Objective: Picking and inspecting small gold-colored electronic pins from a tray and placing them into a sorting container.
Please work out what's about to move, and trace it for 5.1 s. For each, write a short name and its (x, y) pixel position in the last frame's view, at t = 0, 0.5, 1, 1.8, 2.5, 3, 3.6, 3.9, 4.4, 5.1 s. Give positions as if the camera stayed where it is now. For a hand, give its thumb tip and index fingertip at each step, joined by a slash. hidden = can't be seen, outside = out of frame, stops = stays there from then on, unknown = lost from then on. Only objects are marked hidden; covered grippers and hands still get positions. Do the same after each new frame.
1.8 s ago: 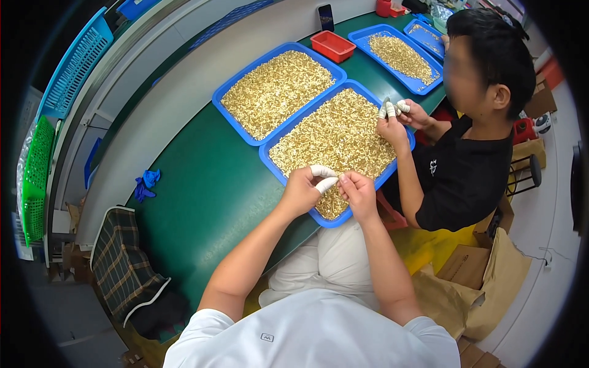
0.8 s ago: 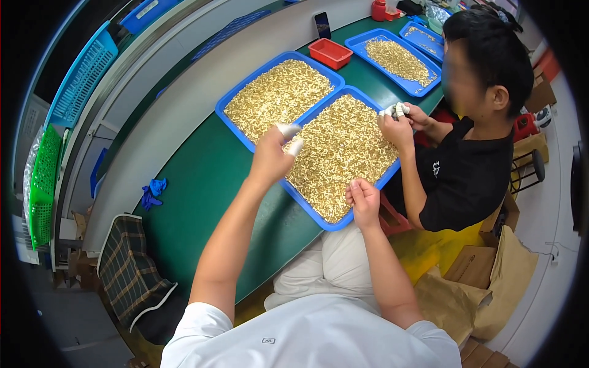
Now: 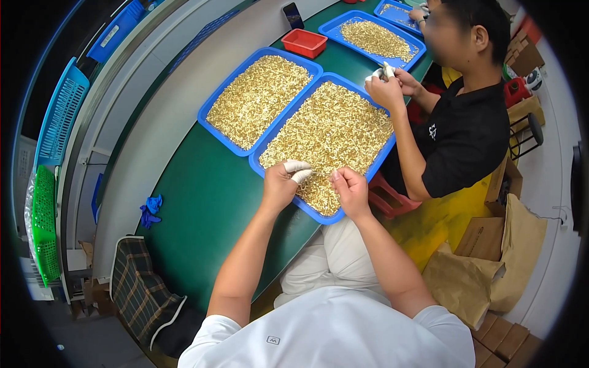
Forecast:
thin metal needle: (325, 175) (324, 177) (324, 181) (323, 178) (326, 176) (324, 177) (323, 180) (321, 176) (322, 178) (306, 128)
small bunch of gold pins: (312, 169) (315, 175) (321, 183) (320, 177) (315, 171) (315, 173) (318, 180) (315, 175) (318, 177) (302, 127)
left hand: (308, 171)/(308, 165) (313, 178)/(314, 172) (318, 185)/(318, 181) (315, 172)/(315, 175) (311, 171)/(309, 167) (306, 169)/(308, 166) (312, 178)/(311, 177) (308, 172)/(307, 170) (312, 170)/(312, 173) (299, 165)/(309, 168)
right hand: (334, 172)/(331, 180) (333, 175)/(329, 181) (331, 176)/(328, 184) (327, 176)/(327, 183) (334, 173)/(330, 181) (333, 174)/(329, 180) (328, 176)/(328, 183) (331, 175)/(329, 182) (331, 176)/(329, 183) (318, 124)/(319, 134)

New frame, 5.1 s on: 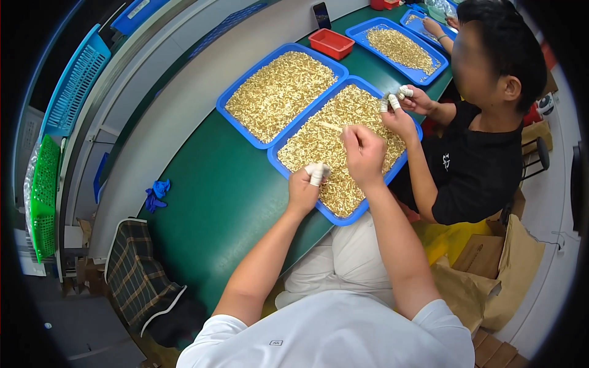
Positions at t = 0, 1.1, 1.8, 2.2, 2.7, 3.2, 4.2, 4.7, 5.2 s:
thin metal needle: (333, 128) (328, 179) (333, 187) (335, 189) (336, 191) (339, 192) hidden hidden hidden
small bunch of gold pins: (329, 126) (325, 179) (332, 188) (333, 189) (335, 191) (338, 193) (303, 77) hidden hidden
left hand: (320, 164)/(328, 169) (317, 177)/(318, 175) (326, 192)/(327, 183) (328, 192)/(328, 184) (331, 191)/(332, 184) (333, 194)/(335, 187) (330, 179)/(331, 173) (329, 181)/(331, 174) (330, 191)/(330, 179)
right hand: (345, 125)/(344, 136) (332, 177)/(331, 184) (337, 185)/(335, 194) (338, 186)/(336, 198) (338, 187)/(335, 197) (341, 187)/(338, 199) (308, 73)/(318, 83) (340, 119)/(338, 132) (357, 169)/(351, 178)

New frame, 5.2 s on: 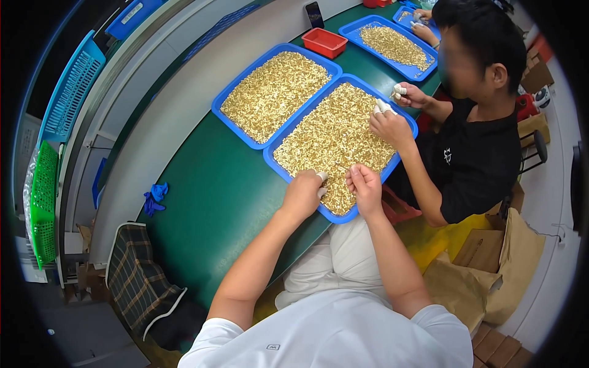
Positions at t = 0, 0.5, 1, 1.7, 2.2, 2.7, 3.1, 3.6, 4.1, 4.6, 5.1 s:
small bunch of gold pins: hidden (325, 170) (324, 174) (324, 174) (324, 177) (325, 175) (327, 180) (329, 178) (329, 178) (331, 174) (338, 176)
left hand: (327, 189)/(326, 177) (322, 172)/(323, 167) (319, 176)/(320, 170) (320, 175)/(318, 170) (320, 177)/(318, 174) (321, 172)/(320, 175) (325, 175)/(320, 181) (325, 178)/(324, 176) (330, 181)/(327, 179) (329, 177)/(328, 173) (332, 183)/(333, 170)
right hand: (353, 166)/(347, 176) (348, 171)/(344, 179) (343, 175)/(341, 184) (341, 175)/(339, 185) (338, 176)/(338, 182) (336, 178)/(337, 182) (337, 179)/(337, 184) (337, 177)/(338, 184) (340, 175)/(338, 187) (343, 171)/(340, 185) (351, 170)/(345, 184)

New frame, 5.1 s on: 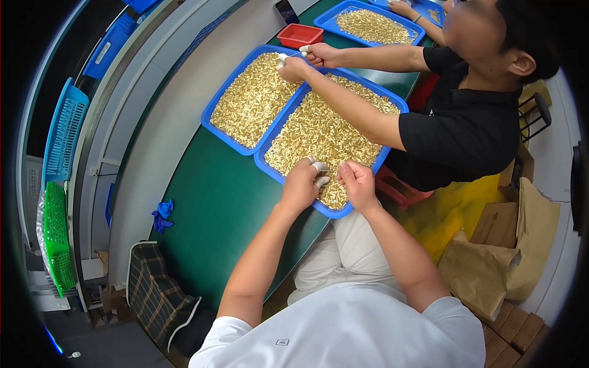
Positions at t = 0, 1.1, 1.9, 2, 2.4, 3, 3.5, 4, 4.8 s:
small bunch of gold pins: (329, 170) (317, 172) (319, 173) (318, 173) (319, 172) (325, 172) stops
left hand: (326, 177)/(325, 164) (312, 174)/(310, 169) (315, 176)/(313, 170) (313, 176)/(312, 170) (313, 174)/(313, 168) (318, 166)/(320, 167) (321, 172)/(318, 168) (317, 170)/(316, 164) (321, 173)/(320, 172)

